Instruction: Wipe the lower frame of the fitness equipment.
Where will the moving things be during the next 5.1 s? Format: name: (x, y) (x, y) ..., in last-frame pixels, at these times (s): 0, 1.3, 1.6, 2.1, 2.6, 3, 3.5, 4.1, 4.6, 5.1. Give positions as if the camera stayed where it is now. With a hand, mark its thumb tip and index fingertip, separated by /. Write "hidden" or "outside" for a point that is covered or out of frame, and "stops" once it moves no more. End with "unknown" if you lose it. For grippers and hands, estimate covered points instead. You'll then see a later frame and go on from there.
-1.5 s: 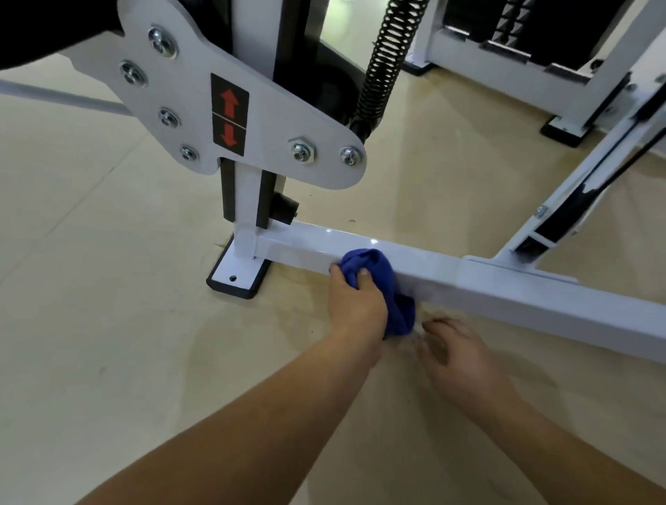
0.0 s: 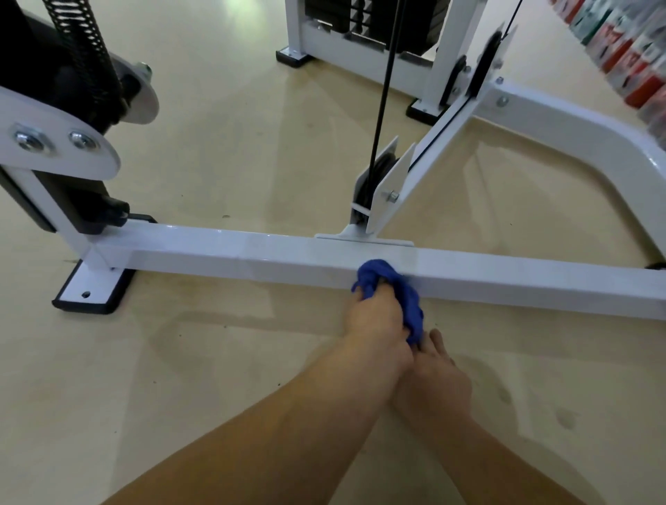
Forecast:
blue cleaning cloth: (393, 292) (451, 300) (376, 305) (385, 308) (393, 319) (227, 396) (34, 367) (94, 290) (85, 292) (100, 301)
left hand: (382, 281)/(381, 282) (436, 284)/(436, 291) (360, 290)/(348, 277) (354, 282)/(355, 280) (352, 295)/(366, 286) (193, 366)/(210, 352) (11, 327)/(28, 319) (98, 286)/(83, 271) (80, 295)/(80, 265) (99, 306)/(110, 281)
right hand: (370, 365)/(390, 320) (410, 391)/(428, 346) (412, 390)/(436, 327) (412, 392)/(434, 328) (409, 398)/(427, 341) (292, 378)/(294, 339) (158, 357)/(170, 313) (126, 356)/(164, 319) (131, 355)/(167, 310) (132, 359)/(165, 313)

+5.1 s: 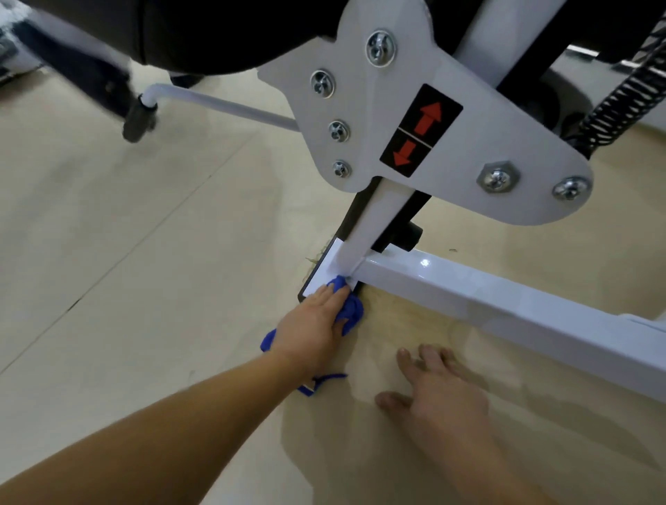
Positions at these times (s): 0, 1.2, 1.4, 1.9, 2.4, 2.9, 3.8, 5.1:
blue cleaning cloth: (341, 310) (370, 301) (375, 296) (381, 275) (397, 229) (401, 218) (358, 176) (470, 167)
left hand: (342, 315)/(350, 293) (343, 278)/(344, 266) (342, 272)/(347, 262) (359, 260)/(352, 243) (384, 240)/(393, 229) (404, 234)/(384, 186) (360, 199)/(314, 132) (453, 162)/(391, 88)
right hand: (378, 387)/(399, 342) (430, 318)/(435, 279) (437, 336)/(441, 302) (439, 319)/(430, 279) (476, 336)/(481, 283) (509, 328)/(503, 284) (484, 207)/(463, 108) (662, 231)/(657, 153)

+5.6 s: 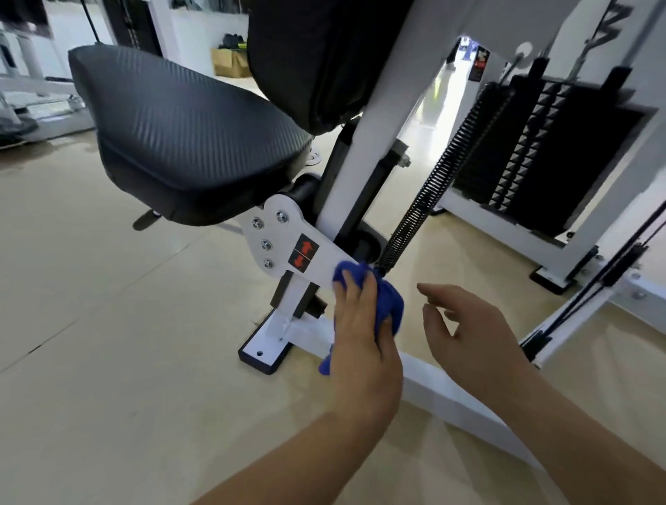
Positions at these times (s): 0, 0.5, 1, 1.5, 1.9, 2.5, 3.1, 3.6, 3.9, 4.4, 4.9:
blue cleaning cloth: (375, 298) (379, 351) (348, 234) (396, 195) (410, 190) (408, 170) (477, 109) (521, 28) (530, 61) (537, 71) (665, 386)
left hand: (384, 313)/(373, 264) (370, 353)/(369, 314) (351, 248)/(334, 199) (382, 212)/(378, 136) (395, 205)/(391, 122) (397, 201)/(395, 123) (447, 101)/outside (504, 26)/outside (524, 117)/outside (528, 130)/(518, 22) (659, 338)/outside
right hand: (431, 308)/(418, 284) (440, 321)/(425, 298) (410, 250)/(399, 216) (475, 120)/(491, 112) (471, 116)/(484, 116) (499, 78)/(497, 90) outside outside outside/(570, 26) outside/(609, 70) outside/(613, 345)

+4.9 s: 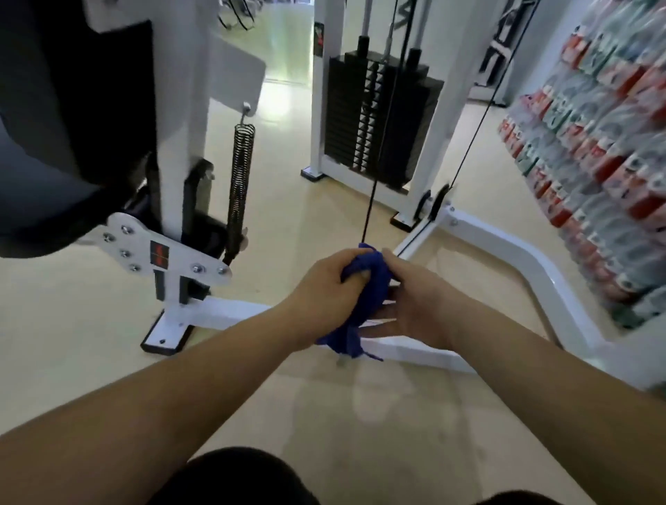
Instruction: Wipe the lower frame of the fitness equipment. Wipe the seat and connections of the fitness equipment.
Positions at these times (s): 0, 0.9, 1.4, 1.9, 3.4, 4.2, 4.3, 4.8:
blue cleaning cloth: (362, 297) outside outside outside hidden hidden hidden hidden
left hand: (361, 271)/(383, 258) (541, 460)/(539, 426) outside outside unknown
right hand: (377, 254)/(358, 277) (627, 490)/(635, 483) outside outside unknown

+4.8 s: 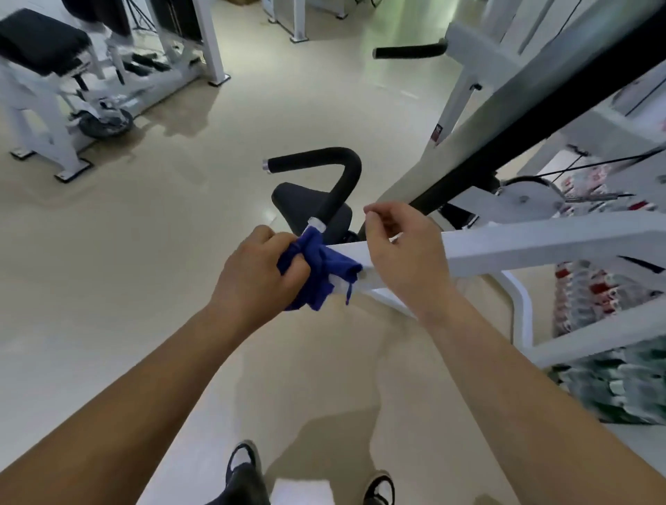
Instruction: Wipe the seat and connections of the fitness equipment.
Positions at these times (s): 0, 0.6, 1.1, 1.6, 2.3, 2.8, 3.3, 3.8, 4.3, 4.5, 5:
blue cleaning cloth: (316, 270) (218, 151) (241, 122) (288, 112) (328, 141) (346, 173) (358, 218) (366, 234) (370, 229) (367, 238) (366, 235)
left hand: (299, 254)/(300, 253) (209, 136)/(221, 130) (246, 108)/(248, 97) (292, 105)/(304, 101) (332, 138)/(342, 142) (347, 173)/(356, 172) (365, 217)/(372, 219) (363, 231)/(375, 239) (371, 229)/(374, 228) (363, 237)/(370, 239) (364, 234)/(371, 236)
right hand: (371, 216)/(363, 212) (281, 101)/(287, 109) (278, 97)/(289, 109) (316, 110)/(316, 122) (331, 165)/(331, 166) (341, 186)/(343, 193) (349, 214)/(349, 223) (356, 219)/(350, 226) (348, 206)/(354, 220) stops

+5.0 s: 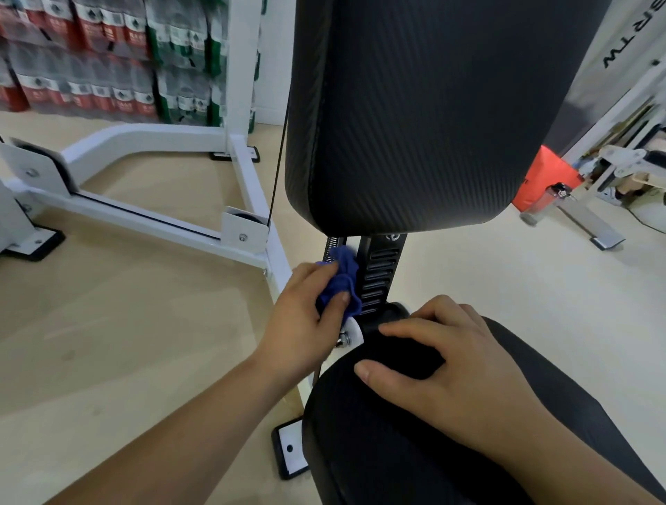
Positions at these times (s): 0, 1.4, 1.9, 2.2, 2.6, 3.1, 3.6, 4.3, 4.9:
blue cleaning cloth: (341, 281) (311, 327) (315, 334) (313, 336) (310, 338) (294, 289) (309, 295) (318, 307) (315, 337)
left hand: (341, 289)/(343, 259) (318, 334)/(320, 311) (337, 344)/(339, 349) unknown
right hand: (363, 380)/(371, 330) (363, 380)/(372, 334) (359, 376)/(370, 338) (356, 370)/(357, 345) (321, 371)/(348, 359) (318, 370)/(347, 359) (311, 363)/(347, 354) (321, 365)/(350, 357) (319, 364)/(348, 358)

